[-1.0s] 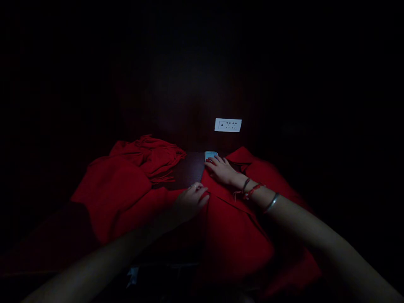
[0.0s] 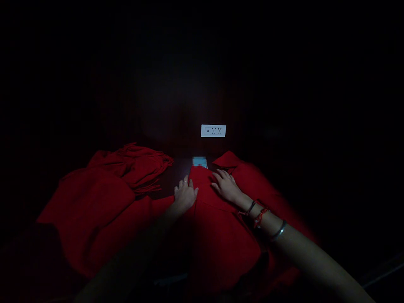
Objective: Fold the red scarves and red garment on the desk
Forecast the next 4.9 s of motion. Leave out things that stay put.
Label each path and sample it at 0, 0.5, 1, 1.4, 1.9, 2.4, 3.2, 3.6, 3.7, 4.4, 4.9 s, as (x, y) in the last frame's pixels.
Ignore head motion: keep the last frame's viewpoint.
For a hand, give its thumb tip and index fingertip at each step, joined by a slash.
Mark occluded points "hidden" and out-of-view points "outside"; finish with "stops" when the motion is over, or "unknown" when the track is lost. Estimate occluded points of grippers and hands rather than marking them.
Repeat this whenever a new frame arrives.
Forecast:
red fringed scarf: (203, 209) (205, 213) (205, 214) (206, 218) (207, 214) (203, 212) (207, 207) (206, 209) (205, 209) (208, 214) (210, 216)
left hand: (197, 187)/(192, 181) (203, 205)/(197, 187) (204, 210)/(211, 200) (208, 222)/(213, 204) (202, 208)/(206, 194) (197, 209)/(196, 196) (202, 225)/(201, 203) (198, 234)/(204, 213) (200, 234)/(206, 213) (207, 207)/(204, 190) (201, 205)/(211, 206)
right hand: (215, 185)/(214, 176) (210, 190)/(212, 181) (235, 212)/(232, 196) (241, 212)/(231, 202) (233, 204)/(230, 205) (210, 191)/(207, 179) (222, 168)/(221, 167) (215, 167)/(213, 165) (215, 171)/(213, 167) (225, 213)/(226, 198) (237, 205)/(233, 196)

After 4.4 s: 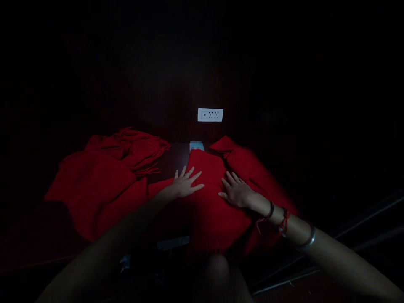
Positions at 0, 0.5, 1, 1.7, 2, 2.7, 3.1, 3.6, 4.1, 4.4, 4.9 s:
red fringed scarf: (203, 194) (205, 194) (204, 193) (197, 194) (197, 194) (197, 194) (197, 194) (197, 194) (191, 199) (199, 195) (199, 195)
left hand: (202, 187)/(201, 173) (197, 185)/(206, 186) (194, 183)/(200, 186) (197, 190)/(198, 176) (190, 188)/(189, 176) (186, 196)/(186, 183) (179, 192)/(180, 179) (149, 197)/(156, 183) (153, 190)/(158, 183) (193, 187)/(194, 177) (184, 190)/(188, 179)
right hand: (219, 192)/(220, 179) (230, 185)/(227, 177) (233, 187)/(225, 177) (208, 183)/(210, 170) (203, 182)/(207, 171) unknown

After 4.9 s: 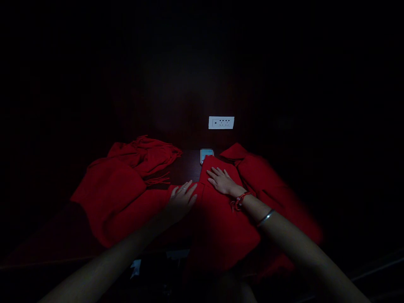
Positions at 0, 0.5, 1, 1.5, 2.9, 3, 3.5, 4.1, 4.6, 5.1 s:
red fringed scarf: (208, 204) (208, 204) (208, 204) (208, 204) (217, 204) (219, 202) (228, 201) (230, 201) (227, 204) (221, 201)
left hand: (194, 198)/(198, 186) (207, 190)/(208, 180) (205, 185)/(206, 177) (211, 188)/(210, 178) (214, 188)/(219, 179) (205, 179)/(209, 173) (207, 172)/(210, 166) (204, 184)/(207, 179) (203, 181)/(203, 183) (195, 179)/(196, 179)
right hand: (209, 178)/(208, 171) (212, 195)/(213, 183) (216, 193)/(220, 179) (217, 185)/(221, 175) (219, 167)/(219, 163) (226, 170)/(227, 164) (285, 139)/(301, 114) (250, 173)/(248, 172) (225, 186)/(223, 182) (219, 175)/(220, 173)

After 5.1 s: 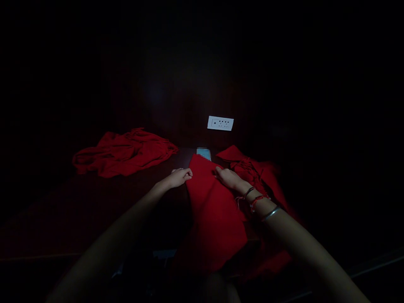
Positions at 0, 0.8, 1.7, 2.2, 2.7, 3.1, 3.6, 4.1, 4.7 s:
red fringed scarf: (216, 202) (209, 200) (203, 201) (203, 201) (208, 201) (205, 192) (194, 192) stops
left hand: (190, 177)/(192, 178) (184, 173)/(185, 176) (191, 200)/(193, 181) (193, 192)/(196, 179) unknown
right hand: (216, 175)/(216, 173) (227, 169)/(229, 170) (209, 204)/(209, 179) (222, 180)/(223, 169) (269, 176)/(264, 164) (291, 121)/(289, 109) (208, 168)/(204, 165) (195, 175)/(195, 166) (195, 178)/(195, 169)

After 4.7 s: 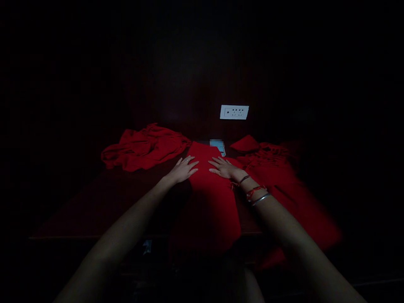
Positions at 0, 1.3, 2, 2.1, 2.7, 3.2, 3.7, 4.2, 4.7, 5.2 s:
red fringed scarf: (213, 185) (225, 189) (228, 191) (228, 191) (228, 190) (223, 190) (227, 189) (220, 190) (222, 190) (225, 190)
left hand: (196, 169)/(198, 162) (201, 185)/(212, 177) (198, 185)/(202, 188) (198, 183)/(205, 184) (200, 178)/(202, 180) (199, 179)/(198, 184) (200, 189)/(208, 189) (190, 188)/(196, 193) (194, 191)/(199, 193) (191, 182)/(197, 187)
right hand: (209, 170)/(209, 161) (243, 180)/(239, 170) (228, 204)/(221, 191) (228, 203)/(221, 191) (220, 206)/(214, 191) (209, 210)/(205, 192) (222, 205)/(215, 194) (228, 210)/(222, 195) (220, 202)/(217, 186) (223, 193)/(219, 178)

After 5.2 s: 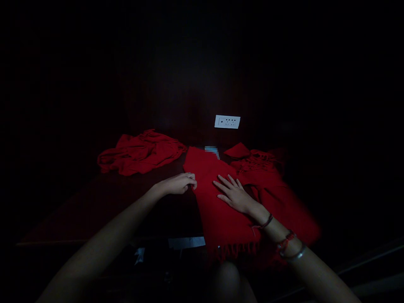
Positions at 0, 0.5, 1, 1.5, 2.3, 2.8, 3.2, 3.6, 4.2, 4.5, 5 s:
left hand: (188, 185)/(193, 191) (191, 196)/(193, 194) (197, 186)/(198, 171) unknown

